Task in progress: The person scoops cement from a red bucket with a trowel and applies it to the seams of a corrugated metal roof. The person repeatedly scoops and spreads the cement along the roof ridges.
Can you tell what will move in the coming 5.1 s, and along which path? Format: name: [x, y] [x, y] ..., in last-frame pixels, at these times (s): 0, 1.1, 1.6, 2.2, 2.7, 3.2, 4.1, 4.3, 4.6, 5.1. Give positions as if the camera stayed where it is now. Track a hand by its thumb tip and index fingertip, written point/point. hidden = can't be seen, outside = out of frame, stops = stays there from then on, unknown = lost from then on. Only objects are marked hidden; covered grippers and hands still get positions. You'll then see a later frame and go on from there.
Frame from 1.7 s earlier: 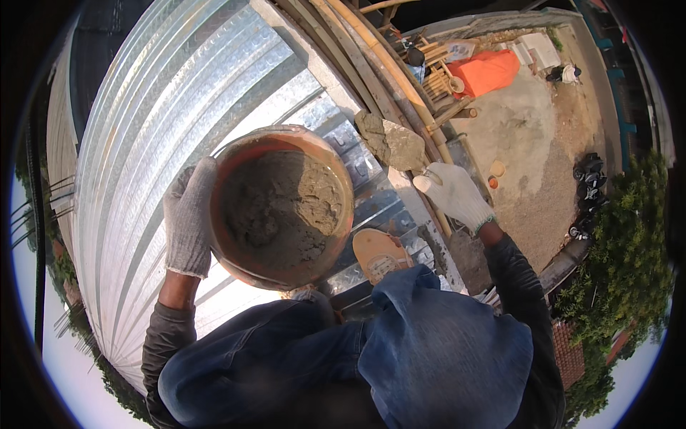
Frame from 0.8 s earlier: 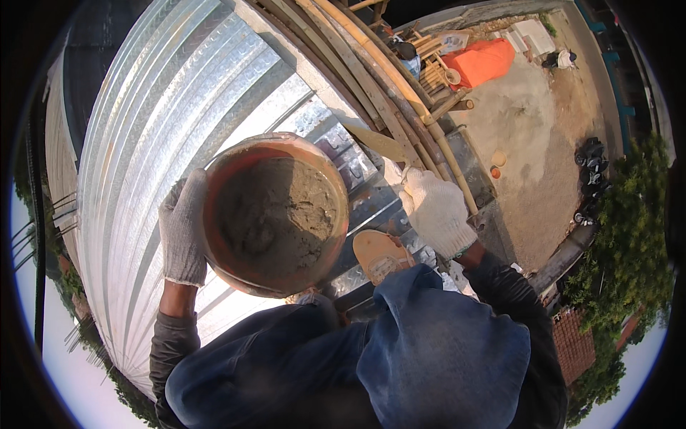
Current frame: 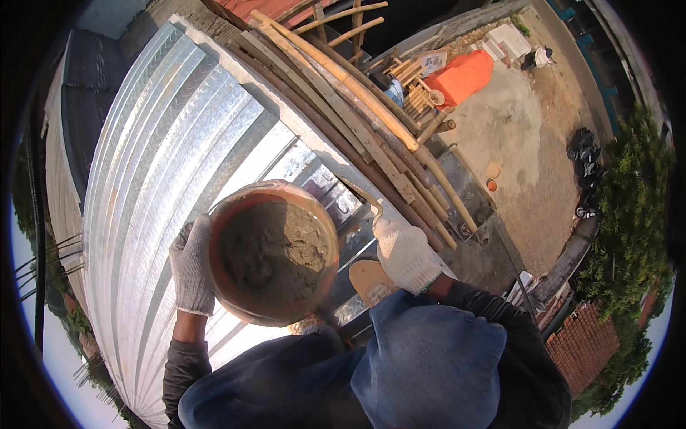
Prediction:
red cement bucket: [273, 253] [274, 255] [275, 254] [274, 255] [274, 256] [272, 256] [258, 249] [253, 245] [244, 246] [255, 248]
pointed metal trowel: [363, 195] [364, 194] [364, 194] [365, 193] [363, 194] [369, 202] [379, 215] [371, 211] [358, 210] [352, 213]
left hand: [201, 218]/[216, 222] [204, 221]/[217, 227] [204, 220]/[216, 225] [203, 221]/[214, 226] [203, 221]/[213, 228] [201, 220]/[215, 226] [187, 206]/[204, 214] [184, 202]/[200, 209] [179, 202]/[195, 205] [186, 202]/[201, 214]
right hand: [381, 243]/[381, 230] [384, 239]/[382, 232] [382, 239]/[382, 231] [384, 240]/[384, 227] [385, 242]/[382, 230] [392, 253]/[393, 243] [405, 270]/[409, 265] [397, 267]/[399, 261] [382, 267]/[383, 259] [382, 272]/[381, 260]

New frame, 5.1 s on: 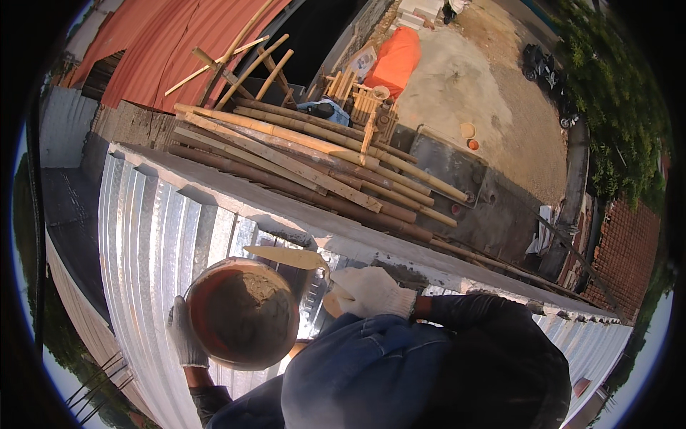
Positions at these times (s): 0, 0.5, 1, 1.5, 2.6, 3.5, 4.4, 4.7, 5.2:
red cement bucket: [242, 313] [251, 311] [251, 317] [249, 324] [243, 328] [247, 325] stops
pointed metal trowel: [296, 258] [286, 267] [280, 265] [268, 314] [256, 321] [279, 328] [314, 217] [312, 224] [304, 225]
left hand: [177, 299]/[192, 303] [187, 295]/[201, 295] [210, 296]/[221, 309] [198, 322]/[204, 319] [193, 319]/[204, 322] [196, 319]/[210, 318] [190, 326]/[198, 320] stops
right hand: [343, 297]/[340, 285] [343, 291]/[344, 281] [324, 279]/[324, 260] [313, 310]/[299, 294] [303, 309]/[280, 295] [318, 335]/[317, 318] [350, 242]/[360, 229] [341, 241]/[352, 229] [326, 240]/[338, 229]

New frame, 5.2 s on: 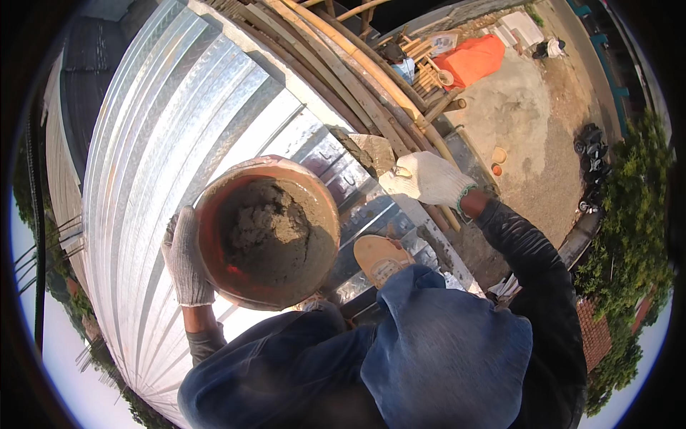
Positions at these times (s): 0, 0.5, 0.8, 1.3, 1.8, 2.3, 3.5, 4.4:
pointed metal trowel: [375, 154] [374, 160] [371, 160] [372, 175] [367, 160] [386, 183] [381, 178] [411, 201]
right hand: [393, 182]/[405, 177] [396, 208]/[405, 197] [392, 220]/[400, 196] [387, 232]/[389, 216] [391, 215]/[393, 200] [410, 240]/[411, 228] [397, 239]/[403, 226] [442, 251]/[442, 239]

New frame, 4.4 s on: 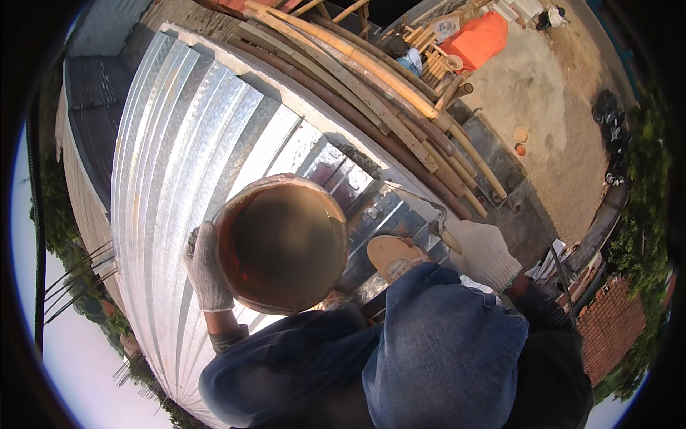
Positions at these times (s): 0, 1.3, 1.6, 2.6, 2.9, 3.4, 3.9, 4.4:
red cement bucket: [281, 245] [304, 247] [294, 246] [289, 248] [286, 245] [287, 250] [291, 250] [291, 247]
pointed metal trowel: [420, 198] [341, 211] [332, 245] [316, 206] [292, 226] [308, 233] [328, 254] [324, 271]
left hand: [206, 226]/[218, 226] [242, 219]/[249, 231] [228, 217]/[242, 231] [219, 222]/[231, 223] [219, 218]/[230, 218] [230, 216]/[242, 218] [235, 216]/[248, 223] [227, 219]/[237, 221]
right hand: [456, 245]/[455, 233] [381, 253]/[377, 227] [374, 267]/[367, 249] [362, 243]/[353, 217] [342, 246]/[330, 230] [360, 264]/[359, 241] [371, 283]/[382, 263] [383, 299]/[385, 274]

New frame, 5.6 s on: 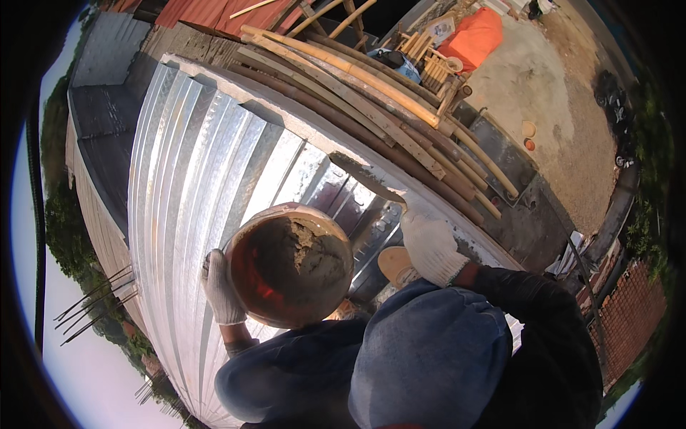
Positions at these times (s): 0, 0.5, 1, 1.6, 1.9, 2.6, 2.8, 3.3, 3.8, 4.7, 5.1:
pointed metal trowel: [375, 184] [371, 177] [392, 196] [412, 196] [395, 200] [403, 198] [405, 207] [422, 208] [397, 199] [385, 192] [433, 207]
right hand: [414, 241]/[412, 226] [411, 225]/[407, 208] [433, 245]/[432, 231] [442, 245]/[443, 238] [426, 249]/[426, 236] [449, 242]/[445, 229] [447, 253]/[446, 242] [456, 245]/[455, 233] [430, 246]/[427, 235] [415, 239]/[415, 226] [467, 254]/[467, 242]

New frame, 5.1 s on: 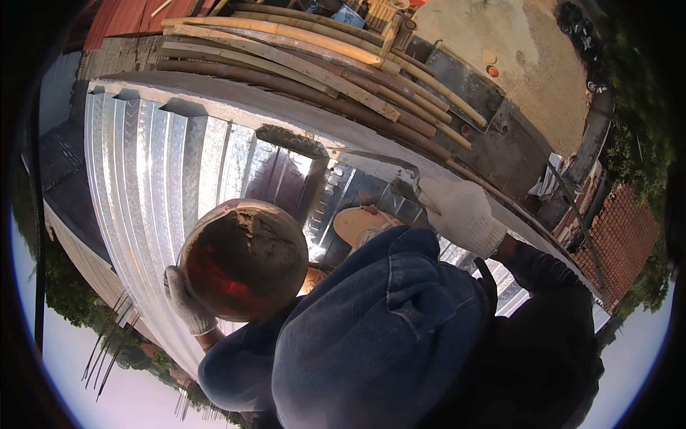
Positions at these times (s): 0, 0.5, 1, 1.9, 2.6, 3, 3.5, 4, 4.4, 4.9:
pointed metal trowel: [382, 160] [408, 129] [404, 173] [434, 199] [465, 212] [455, 220] [407, 171] [343, 166] [345, 161] [288, 200]
left hand: [168, 270]/[188, 270] [166, 269]/[184, 262] [169, 273]/[188, 262] [167, 279]/[185, 265] [168, 272]/[184, 263] [170, 270]/[185, 263] [181, 263]/[195, 270] [179, 264]/[194, 268] [181, 263]/[193, 262] [192, 254]/[205, 253]
right hand: [431, 205]/[428, 192] [444, 192]/[445, 169] [471, 175]/[464, 169] [474, 231]/[471, 222] [495, 252]/[496, 243] [483, 265]/[485, 257] [443, 217]/[443, 203] [374, 220]/[377, 200] [374, 215]/[380, 196] [349, 232]/[363, 212]

